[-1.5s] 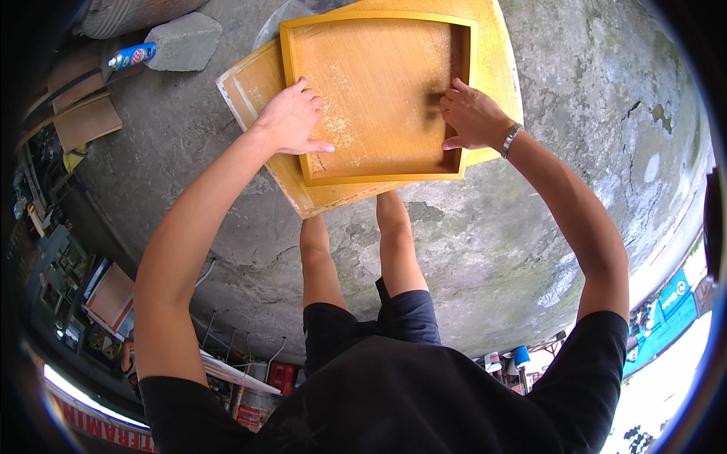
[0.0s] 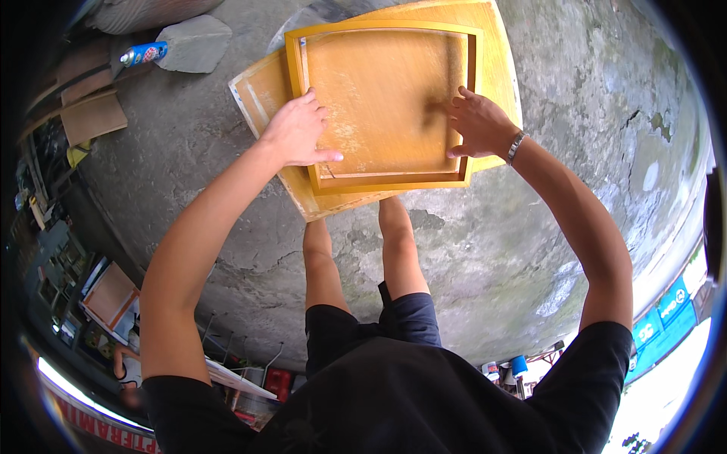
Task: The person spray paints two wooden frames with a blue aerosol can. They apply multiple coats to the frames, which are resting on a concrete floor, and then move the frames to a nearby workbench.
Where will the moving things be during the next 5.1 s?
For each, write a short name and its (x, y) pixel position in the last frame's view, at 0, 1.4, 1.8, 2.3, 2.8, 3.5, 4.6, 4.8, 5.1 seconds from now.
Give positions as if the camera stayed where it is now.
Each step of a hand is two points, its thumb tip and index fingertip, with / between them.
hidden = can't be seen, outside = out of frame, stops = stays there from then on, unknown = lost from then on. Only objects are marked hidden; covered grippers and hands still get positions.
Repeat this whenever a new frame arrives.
golden-yellow painted wooden frame: (385, 108) (131, 289) (95, 272) (68, 259) (66, 266) (80, 287) (112, 325) (115, 331) (118, 339)
left hand: (341, 158)/(313, 123) (153, 341)/(150, 327) (113, 319)/(116, 311) (81, 293)/(85, 286) (73, 291)/(78, 286) (84, 303)/(90, 302) (116, 336)/(120, 336) (119, 342)/(123, 341) (122, 348)/(126, 348)
right hand: (449, 157)/(466, 128) (125, 317)/(107, 283) (79, 284)/(71, 259) (53, 269)/(48, 252) (51, 268)/(47, 259) (66, 286)/(63, 284) (101, 325)/(99, 322) (104, 332)/(102, 329) (109, 338)/(107, 335)

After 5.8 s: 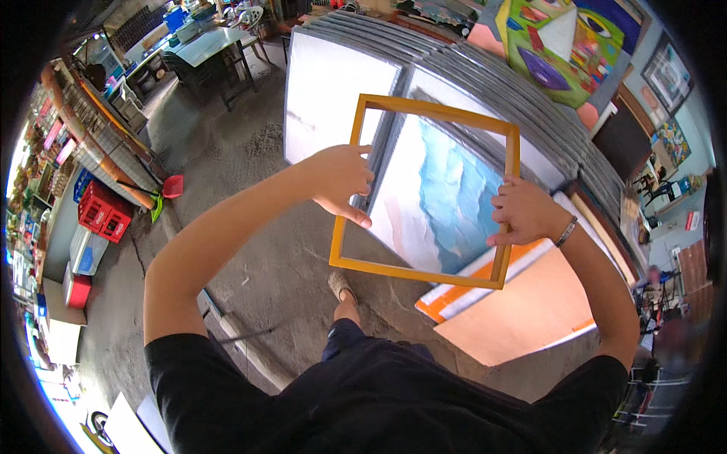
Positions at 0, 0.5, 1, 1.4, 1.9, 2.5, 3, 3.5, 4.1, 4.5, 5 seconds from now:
golden-yellow painted wooden frame: (427, 191) (357, 77) (352, 38) (363, 35) stops
left hand: (371, 227)/(352, 193) (317, 90)/(307, 83) (321, 42)/(313, 39) (334, 34)/(329, 28) (338, 35)/(335, 32) (339, 34)/(341, 31) (290, 57)/(293, 57) (264, 157)/(268, 157) (257, 174)/(259, 175) (260, 165)/(262, 165) (263, 157)/(259, 160)
right hand: (491, 243)/(515, 224) (399, 94)/(420, 86) (373, 47)/(394, 47) (378, 45)/(394, 47) (375, 47)/(391, 49) (373, 39)/(385, 43) (335, 129)/(337, 140) (331, 181)/(329, 192) (339, 166)/(338, 177) (330, 177)/(330, 187) (320, 186)/(318, 196)

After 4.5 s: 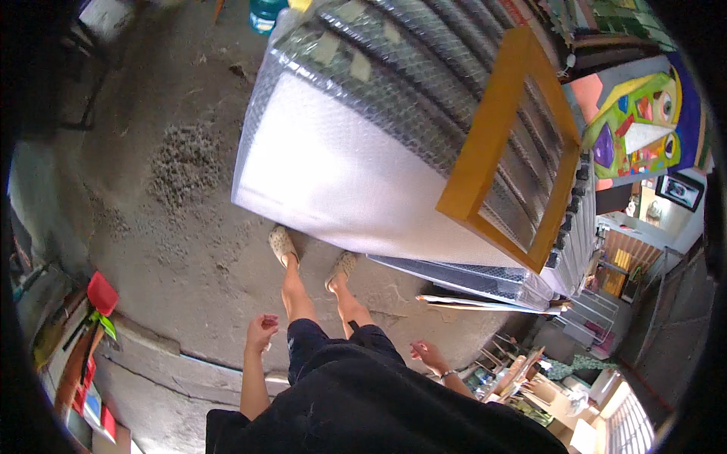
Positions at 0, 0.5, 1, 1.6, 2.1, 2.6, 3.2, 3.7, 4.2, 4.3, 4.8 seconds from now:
left hand: (280, 327)/(276, 318) (268, 309)/(265, 313) (283, 295)/(282, 292) (375, 322)/(367, 321) (456, 382)/(447, 381) (486, 428)/(482, 424) (504, 414)/(502, 411) (501, 400)/(500, 398) stops
right hand: (412, 344)/(409, 346) (397, 346)/(393, 348) (382, 362)/(377, 362) (395, 381)/(390, 381) (491, 397)/(488, 393) (530, 396)/(532, 394) (534, 391)/(535, 391) (520, 402)/(520, 402) (498, 421)/(495, 421) (495, 424)/(493, 425) (473, 430)/(471, 430)

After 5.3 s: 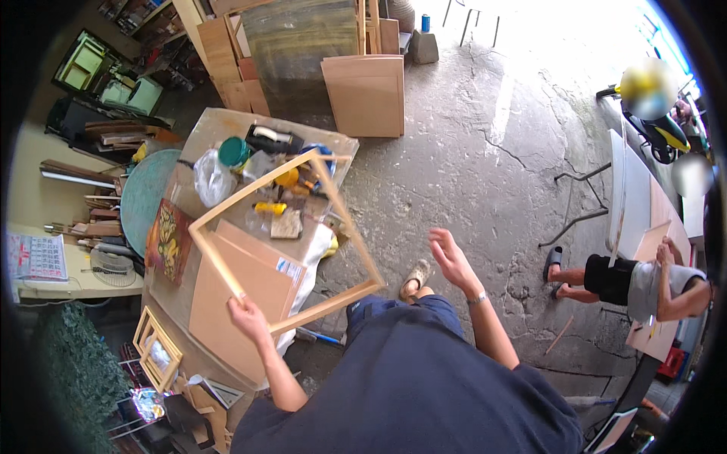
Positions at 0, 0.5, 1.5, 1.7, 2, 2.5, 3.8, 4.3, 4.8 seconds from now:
pale unpainted wooden frame: (286, 244) (481, 97) (568, 28) (553, 28) (528, 11) outside outside stops
left hand: (243, 296)/(243, 304) (402, 101)/(400, 98) (516, 44)/(517, 52) (516, 28)/(525, 39) (504, 14)/(502, 19) (480, 7)/(476, 7) outside stops
right hand: (432, 250)/(433, 235) (510, 135)/(521, 113) (588, 57)/(593, 51) (577, 39)/(579, 35) (550, 20)/(550, 18) (506, 1)/outside (494, 10)/(495, 9) stops

